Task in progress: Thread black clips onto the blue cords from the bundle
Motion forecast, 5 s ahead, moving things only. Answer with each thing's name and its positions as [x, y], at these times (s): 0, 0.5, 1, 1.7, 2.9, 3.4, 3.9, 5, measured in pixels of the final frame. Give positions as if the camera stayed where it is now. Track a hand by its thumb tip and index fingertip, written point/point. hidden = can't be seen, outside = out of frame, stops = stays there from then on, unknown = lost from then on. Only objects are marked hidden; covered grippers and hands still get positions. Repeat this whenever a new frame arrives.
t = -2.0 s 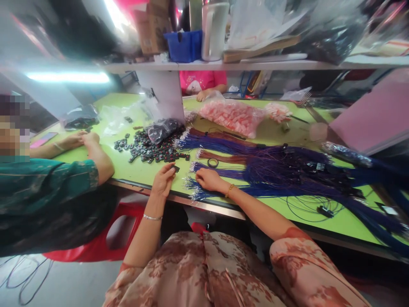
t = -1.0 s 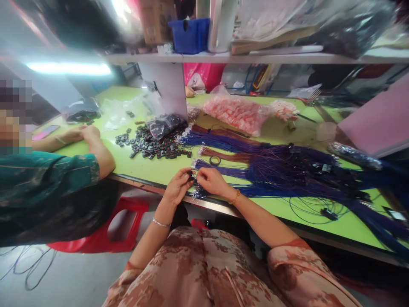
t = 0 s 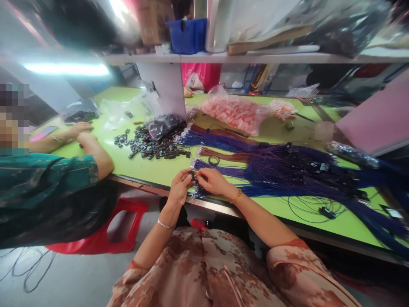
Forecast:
small black clip: [192, 175] [192, 175] [194, 172] [198, 172] [202, 173] [206, 173] stops
blue cord with metal tip: [238, 188] [238, 188] [239, 187] [243, 187] [246, 186] stops
purple cord with metal tip: hidden [243, 173] [245, 172] [247, 177] [249, 176] stops
brown cord with metal tip: hidden hidden hidden hidden hidden [251, 158] [251, 159] [252, 169]
left hand: [194, 176]/[192, 170] [193, 175]/[192, 171] [195, 174]/[194, 169] [198, 173]/[197, 168] [203, 173]/[199, 169] [207, 172]/[204, 169] stops
right hand: [199, 177]/[200, 182] [212, 163]/[212, 166] [211, 164]/[210, 166] [205, 174]/[207, 177] [204, 175]/[207, 178] [224, 151]/[223, 152] [223, 152]/[221, 151] [213, 171]/[216, 175]

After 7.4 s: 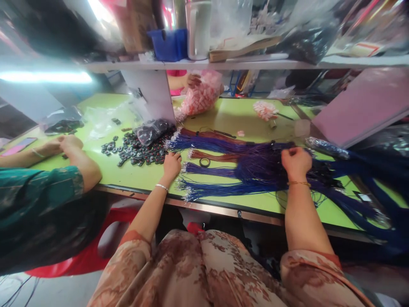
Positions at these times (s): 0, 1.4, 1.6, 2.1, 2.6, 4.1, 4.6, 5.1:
small black clip: [175, 153] [175, 171] [177, 175] [180, 177] [181, 179] [185, 178] stops
left hand: [180, 157]/[182, 156] [174, 170]/[173, 166] [176, 176]/[177, 170] [179, 178]/[180, 172] [181, 178]/[179, 176] [185, 178]/[183, 175] stops
right hand: [285, 150]/[285, 152] [184, 174]/[186, 176] [183, 175]/[185, 178] [186, 180]/[187, 180] [186, 181]/[186, 183] [193, 168]/[193, 170] [193, 178]/[197, 181] [192, 179]/[197, 183]

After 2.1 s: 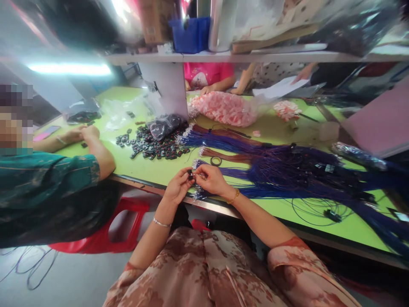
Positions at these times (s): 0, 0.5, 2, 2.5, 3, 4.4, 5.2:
small black clip: [190, 174] [191, 176] [196, 175] [198, 175] [197, 175] [200, 174] [203, 176]
blue cord with metal tip: [238, 188] [238, 189] [241, 190] [242, 189] [241, 189] [245, 189] [246, 189]
left hand: [190, 174]/[191, 169] [192, 175]/[189, 172] [195, 175]/[193, 172] [197, 173]/[196, 170] [198, 174]/[196, 171] [202, 173]/[198, 171] [204, 174]/[201, 172]
right hand: [197, 177]/[197, 177] [196, 179]/[197, 180] [205, 165]/[204, 168] [203, 176]/[207, 179] [203, 177]/[207, 181] [215, 160]/[213, 163] [227, 155]/[227, 156]

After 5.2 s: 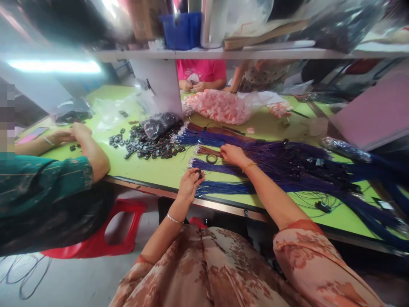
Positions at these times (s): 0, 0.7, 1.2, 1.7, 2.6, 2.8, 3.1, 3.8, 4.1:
small black clip: [199, 174] [200, 174] [205, 169] [207, 170] [207, 171] [209, 172] [211, 170] hidden hidden
blue cord with metal tip: [242, 186] [243, 186] [247, 184] [250, 185] [250, 184] [250, 184] [251, 184] hidden hidden
purple cord with metal tip: [243, 173] [244, 173] [249, 173] [252, 174] [251, 173] [251, 174] [253, 175] hidden hidden
brown cord with metal tip: [245, 157] [251, 154] [249, 164] [253, 167] [251, 168] [251, 168] [253, 169] hidden hidden
left hand: [200, 173]/[197, 171] [201, 172]/[198, 171] [203, 167]/[201, 165] [207, 169]/[205, 165] [209, 170]/[207, 166] [210, 169]/[207, 166] [212, 167]/[209, 164] [170, 161]/[171, 159] [176, 165]/[176, 159]
right hand: [222, 153]/[223, 153] [222, 141]/[222, 142] [210, 164]/[212, 166] [213, 167]/[217, 172] [212, 170]/[211, 172] [213, 171]/[213, 173] [215, 172]/[216, 172] [267, 154]/[267, 154] [200, 175]/[200, 177]

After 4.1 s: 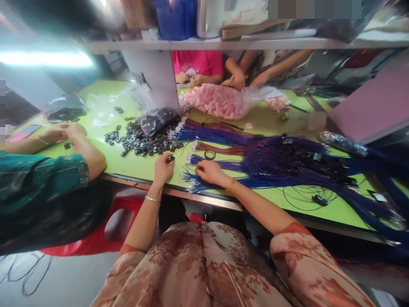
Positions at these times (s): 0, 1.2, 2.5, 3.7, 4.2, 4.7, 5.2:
small black clip: [171, 159] [184, 172] [185, 172] [187, 172] [189, 172] [192, 172] [193, 171]
left hand: [174, 162]/[174, 156] [183, 170]/[184, 166] [184, 170]/[184, 167] [187, 170]/[185, 169] [188, 169]/[186, 169] [191, 170]/[189, 168] [193, 168]/[191, 167]
right hand: [198, 171]/[198, 173] [191, 174]/[193, 175] [192, 176]/[193, 177] [212, 160]/[214, 162] [213, 162]/[215, 162] [204, 160]/[203, 162] [199, 171]/[201, 172]

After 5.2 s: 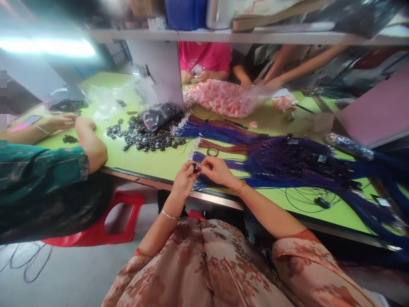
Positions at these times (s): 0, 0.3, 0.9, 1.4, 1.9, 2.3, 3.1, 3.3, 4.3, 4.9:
small black clip: [195, 168] [196, 168] [199, 169] [203, 167] [201, 167] [202, 167] [202, 167] [203, 167] [206, 168] [294, 155]
blue cord with metal tip: [240, 180] [241, 180] [242, 181] [245, 181] [243, 180] [243, 179] [245, 179] [244, 179] [247, 180] [313, 172]
purple cord with metal tip: [242, 170] [243, 171] [244, 171] [248, 171] [245, 169] [245, 169] [247, 169] [246, 169] [249, 171] [312, 167]
brown cord with metal tip: hidden hidden hidden hidden [247, 152] [246, 151] [247, 162] [247, 163] [250, 165] [310, 163]
left hand: [195, 165]/[193, 163] [196, 165]/[195, 164] [201, 167]/[196, 166] [202, 163]/[199, 163] [201, 164]/[198, 163] [201, 164]/[198, 163] [201, 163]/[200, 162] [202, 163]/[200, 162] [208, 165]/[203, 166] [175, 146]/[176, 141]
right hand: [201, 168]/[204, 169] [202, 169]/[206, 174] [203, 169]/[205, 174] [210, 158]/[209, 162] [223, 145]/[222, 146] [206, 145]/[205, 147] [208, 164]/[209, 167] [208, 164]/[209, 167] [209, 167]/[209, 169] [295, 151]/[298, 153]

